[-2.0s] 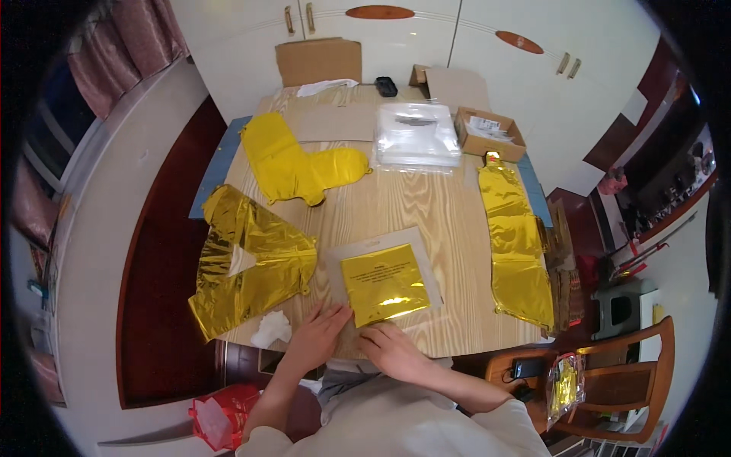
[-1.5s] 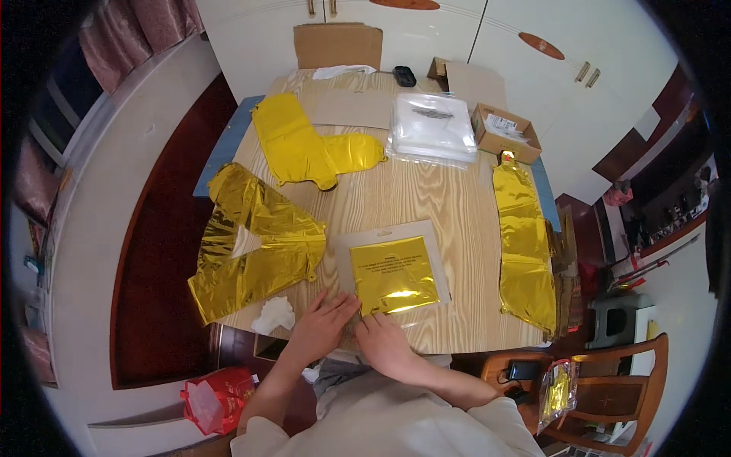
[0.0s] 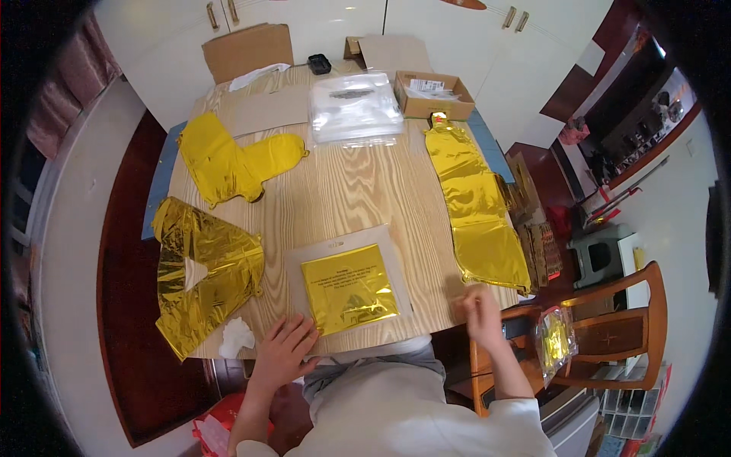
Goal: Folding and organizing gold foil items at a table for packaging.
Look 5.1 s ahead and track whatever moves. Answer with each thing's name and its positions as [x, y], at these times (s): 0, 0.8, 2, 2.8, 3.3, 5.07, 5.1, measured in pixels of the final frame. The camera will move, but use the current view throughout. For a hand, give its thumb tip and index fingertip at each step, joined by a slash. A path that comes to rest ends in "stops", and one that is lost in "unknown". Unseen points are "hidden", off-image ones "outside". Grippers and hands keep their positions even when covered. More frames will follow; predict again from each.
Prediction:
left hand: [315, 358]/[314, 334] [307, 341]/[307, 340] [305, 329]/[304, 328] [370, 348]/[358, 311] [341, 329]/[336, 316] [312, 270]/[299, 257] [315, 268]/[302, 259]
right hand: [462, 302]/[467, 299] [409, 332]/[405, 310] [404, 304]/[411, 301] [398, 333]/[382, 315] [396, 306]/[392, 294] [391, 297]/[393, 273] [392, 297]/[396, 271]

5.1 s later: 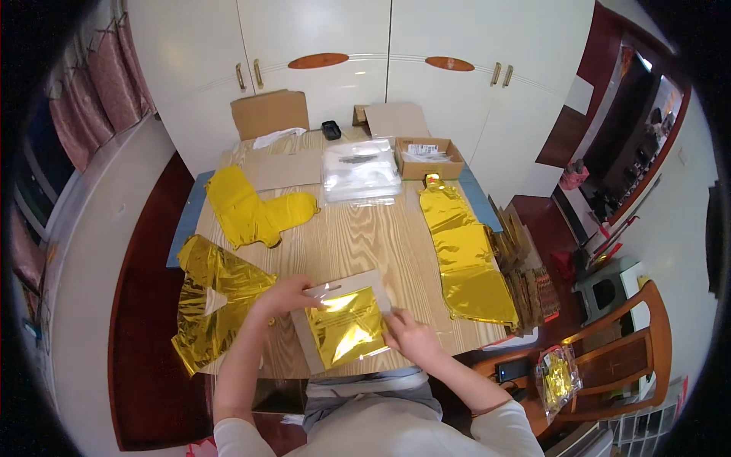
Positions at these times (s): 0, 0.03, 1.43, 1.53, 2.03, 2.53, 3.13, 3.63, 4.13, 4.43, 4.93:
gold foil balloon in clear plastic bag: [345, 323] [346, 323] [558, 251] [545, 273] [534, 284] [519, 288] hidden hidden hidden hidden hidden
left hand: [319, 307]/[309, 296] [321, 304]/[311, 297] [439, 329]/[457, 311] [409, 331]/[420, 314] [380, 348]/[386, 335] [385, 362]/[394, 349] [408, 397]/[414, 381] [320, 395]/[325, 398] [272, 376]/[275, 377] [266, 379]/[269, 378] [279, 389]/[275, 387]
right hand: [387, 333]/[389, 312] [388, 333]/[391, 310] [573, 279]/[577, 270] [561, 292]/[565, 284] [546, 298]/[548, 297] [533, 296]/[534, 295] [530, 346]/[512, 361] [369, 398]/[365, 391] [371, 393]/[369, 386] stops

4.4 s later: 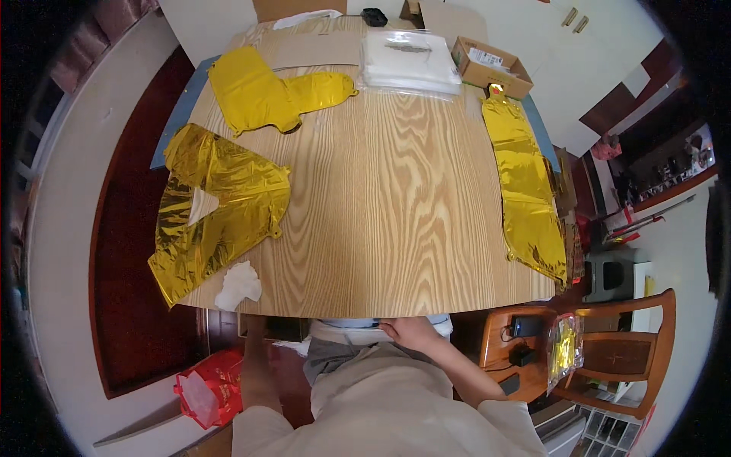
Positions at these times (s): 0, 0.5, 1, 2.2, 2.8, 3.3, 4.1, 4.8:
thin white ribbon: hidden hidden hidden hidden [373, 333] [390, 337] [359, 340] [373, 368]
left hand: [262, 298]/[265, 296] [275, 311]/[270, 308] [358, 331]/[358, 322] [369, 333]/[367, 328] [376, 337]/[372, 324] [378, 348]/[376, 336] [383, 354]/[383, 348] [366, 357]/[365, 346]
right hand: [383, 327]/[385, 322] [383, 326]/[384, 324] [381, 329]/[381, 325] [383, 331]/[382, 327] [383, 333]/[384, 326] [412, 346]/[403, 339] [373, 362]/[365, 354] [387, 381]/[380, 379]

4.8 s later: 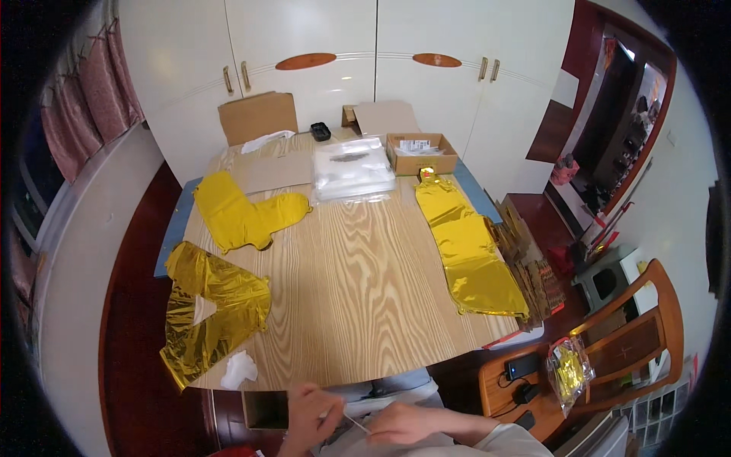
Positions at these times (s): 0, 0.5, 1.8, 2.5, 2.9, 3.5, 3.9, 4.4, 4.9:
thin white ribbon: [355, 423] [350, 405] [345, 405] [357, 421] [350, 393] [363, 402] [352, 382] [361, 386] [350, 384]
left hand: [344, 412]/[344, 405] [345, 420]/[355, 412] [346, 418]/[354, 408] [352, 418]/[360, 414] [351, 411]/[357, 405] [355, 408]/[368, 404] [352, 395]/[357, 378] [362, 400]/[363, 393] [346, 392]/[354, 383]
right hand: [372, 434]/[366, 433] [369, 427]/[360, 425] [366, 424]/[358, 421] [375, 398]/[368, 393] [371, 417]/[362, 413] [371, 393]/[365, 388] [365, 394]/[363, 388] [361, 390]/[364, 380] [362, 394]/[356, 387]

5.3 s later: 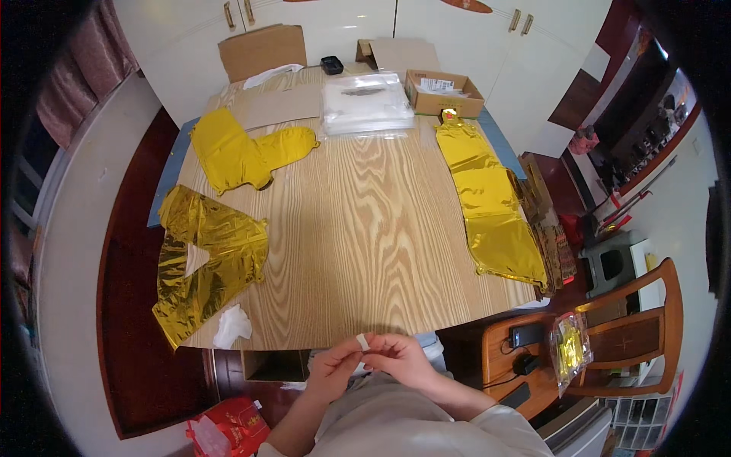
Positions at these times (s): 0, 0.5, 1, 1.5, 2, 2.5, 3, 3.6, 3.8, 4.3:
thin white ribbon: [362, 343] [355, 338] [366, 345] [374, 365] [374, 354] [396, 223] [406, 146] stops
left hand: [358, 355]/[368, 340] [349, 359]/[357, 331] [365, 358]/[368, 343] [372, 374]/[362, 363] [372, 359]/[355, 350] [321, 342]/[313, 340] [334, 364]/[331, 358] [341, 369]/[339, 363] [348, 365]/[347, 359] [360, 369]/[360, 361]
right hand: [365, 357]/[363, 353] [378, 358]/[372, 349] [378, 355]/[372, 347] [377, 368]/[370, 359] [383, 354]/[379, 347] [410, 177]/[410, 174] [413, 155]/[410, 151] [396, 374]/[383, 368] [393, 351]/[387, 345] [381, 350]/[381, 345]

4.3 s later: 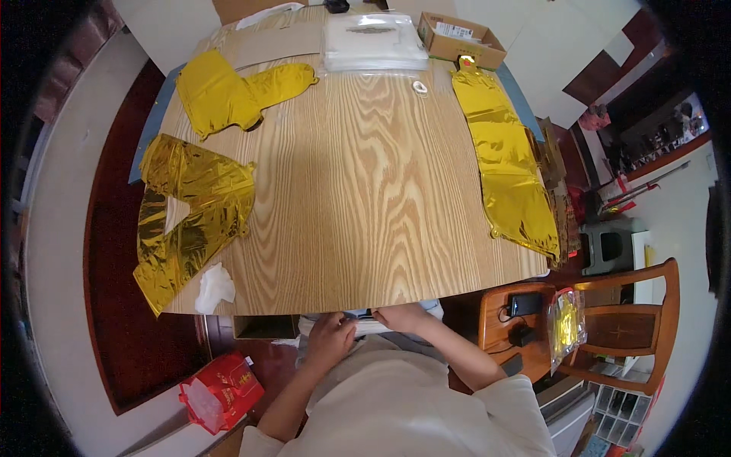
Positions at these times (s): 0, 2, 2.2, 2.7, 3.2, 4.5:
thin white ribbon: hidden [335, 340] [337, 357] [355, 363] [363, 349] [343, 336]
left hand: [354, 331]/[354, 322] [341, 356]/[341, 354] [334, 372]/[347, 365] [346, 372]/[353, 368] [348, 352]/[359, 346] [345, 345]/[356, 339]
right hand: [377, 311]/[377, 305] [366, 370]/[358, 364] [363, 354]/[358, 348] [375, 358]/[366, 351] [384, 355]/[371, 350] [363, 346]/[351, 341]

